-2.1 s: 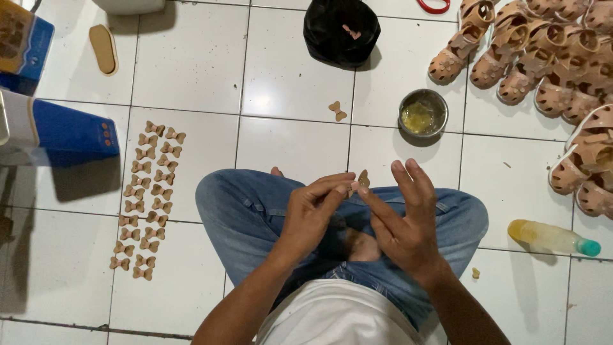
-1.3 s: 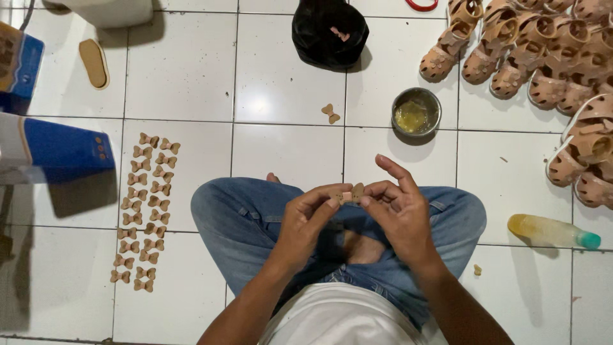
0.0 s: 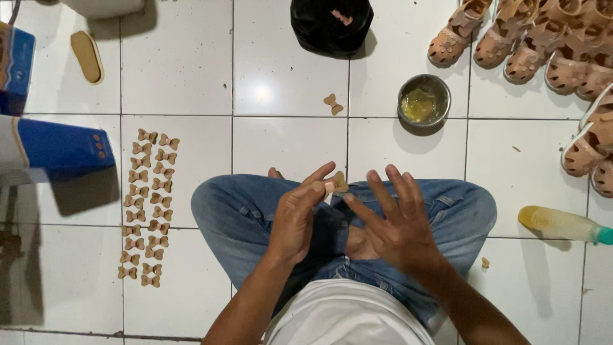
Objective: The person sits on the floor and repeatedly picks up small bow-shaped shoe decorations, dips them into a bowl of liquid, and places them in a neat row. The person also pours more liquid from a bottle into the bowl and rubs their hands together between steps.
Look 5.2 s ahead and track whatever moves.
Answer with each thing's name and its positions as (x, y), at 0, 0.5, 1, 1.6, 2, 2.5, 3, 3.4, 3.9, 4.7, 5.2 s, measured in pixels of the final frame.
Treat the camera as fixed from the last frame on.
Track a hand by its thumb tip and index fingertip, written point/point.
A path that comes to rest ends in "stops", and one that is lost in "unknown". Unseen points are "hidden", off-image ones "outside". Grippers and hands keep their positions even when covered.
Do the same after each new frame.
tan bow decoration: (332, 186) (318, 185) (327, 172) (326, 181) (325, 182) (300, 182) (323, 165) (332, 174) (335, 181) (334, 180) (335, 174)
left hand: (317, 185)/(337, 185) (306, 184)/(321, 180) (312, 174)/(330, 173) (311, 181)/(330, 180) (316, 190)/(326, 183) (287, 185)/(297, 185) (309, 172)/(320, 169) (323, 182)/(330, 175) stops
right hand: (365, 221)/(349, 200) (401, 123)/(417, 106) (400, 151)/(398, 141) (359, 216)/(341, 196) (396, 154)/(406, 134) (396, 123)/(411, 109) (404, 140)/(407, 131) (357, 196)/(339, 182) (358, 207)/(340, 193) (355, 203)/(338, 189) (351, 199)/(332, 182)

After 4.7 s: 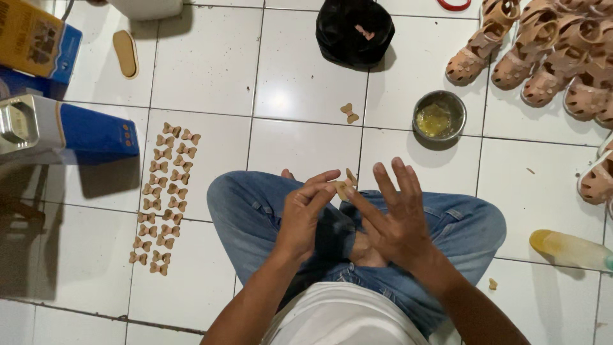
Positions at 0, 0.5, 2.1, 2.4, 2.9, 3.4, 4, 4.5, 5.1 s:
tan bow decoration: (346, 185) (348, 179) (179, 262) (193, 189) (209, 151) (210, 142) stops
left hand: (332, 188)/(345, 184) (335, 187)/(344, 184) (181, 260)/(180, 260) (193, 183)/(194, 184) (210, 152)/(213, 153) (214, 142)/(226, 144) (217, 178)/(221, 182) (195, 154)/(205, 165) (355, 114)/(361, 95)
right hand: (364, 210)/(349, 194) (361, 205)/(344, 186) (423, 153)/(441, 123) (415, 162)/(435, 136) (419, 169)/(433, 153) (414, 169)/(425, 154) (434, 178)/(461, 154) (440, 194)/(452, 177) (412, 195)/(441, 167)

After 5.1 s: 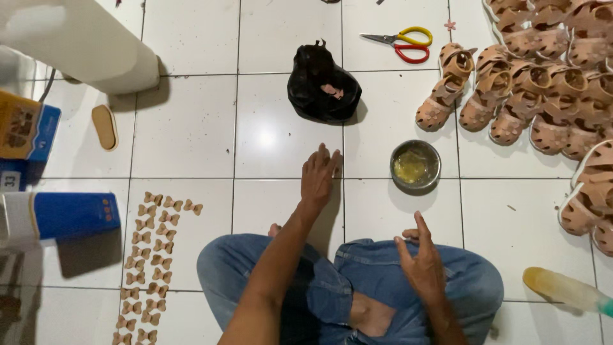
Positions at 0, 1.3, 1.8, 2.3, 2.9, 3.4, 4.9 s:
tan bow decoration: hidden (335, 250) (319, 247) (327, 236) (363, 243) (364, 259) (359, 251)
left hand: (333, 167)/(337, 148) (330, 254)/(333, 245) (312, 247)/(316, 244) (315, 233)/(323, 231) (349, 244)/(357, 239) (362, 261)/(367, 262) (342, 259)/(356, 250)
right hand: (398, 241)/(422, 212) (405, 201)/(418, 181) (395, 191)/(406, 178) (403, 202)/(413, 191) (372, 247)/(386, 205) (382, 254)/(394, 211) (376, 274)/(363, 263)

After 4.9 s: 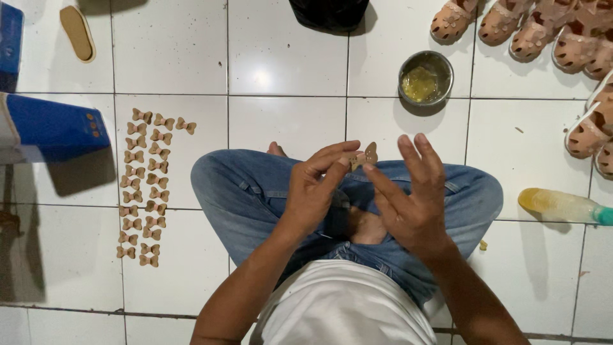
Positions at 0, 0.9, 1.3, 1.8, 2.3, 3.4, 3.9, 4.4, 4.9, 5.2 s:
tan bow decoration: (363, 157) (314, 149) (309, 146) (328, 135) (339, 143) (328, 152) (323, 160) (342, 161) (350, 168) (353, 171)
left hand: (346, 160)/(361, 154) (302, 152)/(309, 149) (298, 151)/(305, 147) (315, 141)/(324, 135) (328, 153)/(338, 144) (308, 155)/(322, 159) (306, 155)/(314, 164) (324, 155)/(334, 163) (334, 169)/(353, 168) (335, 166)/(358, 163)
right hand: (379, 181)/(367, 166) (414, 123)/(428, 101) (401, 106)/(415, 96) (396, 137)/(392, 127) (354, 166)/(334, 148) (403, 134)/(407, 109) (402, 102)/(415, 97) (358, 163)/(365, 129) (362, 175)/(372, 132) (364, 176)/(380, 131)

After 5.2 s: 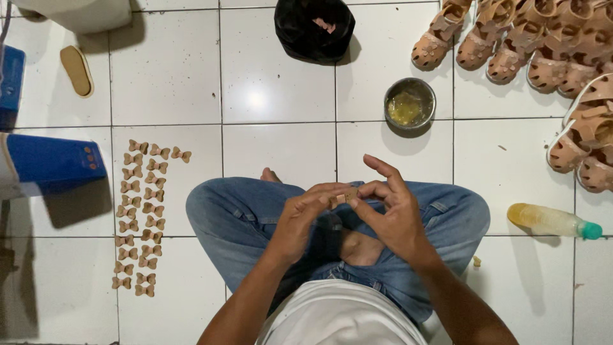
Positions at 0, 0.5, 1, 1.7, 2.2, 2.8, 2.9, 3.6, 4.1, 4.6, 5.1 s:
tan bow decoration: (342, 197) (335, 192) (331, 187) (320, 181) (334, 190) (296, 189) (290, 193) (174, 174) (179, 169) (193, 176) (181, 168)
left hand: (324, 195)/(346, 190) (318, 188)/(341, 182) (313, 185)/(337, 181) (303, 183)/(327, 177) (312, 193)/(323, 185) (269, 200)/(278, 194) (266, 204)/(275, 198) (167, 170)/(173, 170) (176, 172)/(185, 172) (198, 182)/(203, 181) (181, 170)/(187, 172)
right hand: (353, 202)/(366, 158) (360, 209)/(342, 192) (355, 209)/(339, 189) (360, 202)/(357, 172) (353, 190)/(363, 150) (315, 186)/(320, 145) (308, 187)/(311, 146) (369, 162)/(378, 136) (387, 162)/(395, 142) (381, 165)/(386, 144) (381, 165)/(385, 146)

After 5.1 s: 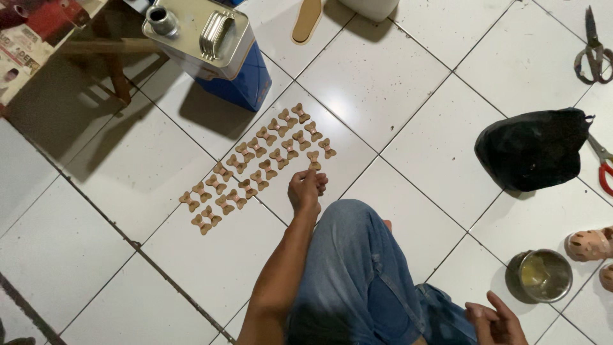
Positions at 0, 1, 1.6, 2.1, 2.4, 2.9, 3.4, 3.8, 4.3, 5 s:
left hand: (314, 164)/(315, 167) (310, 168)/(316, 168) (321, 175)/(318, 159) (308, 166)/(302, 154) (310, 166)/(299, 154) (364, 214)/(363, 195) (428, 289)/(409, 302) (494, 314)/(493, 333) (507, 328)/(498, 330) (535, 317)/(517, 343)
right hand: (476, 304)/(490, 291) (471, 309)/(486, 298) (467, 312)/(480, 299) (460, 313)/(474, 300) (452, 313)/(471, 299) (435, 309)/(455, 288) outside/(519, 320) outside/(532, 328) outside/(487, 328) outside

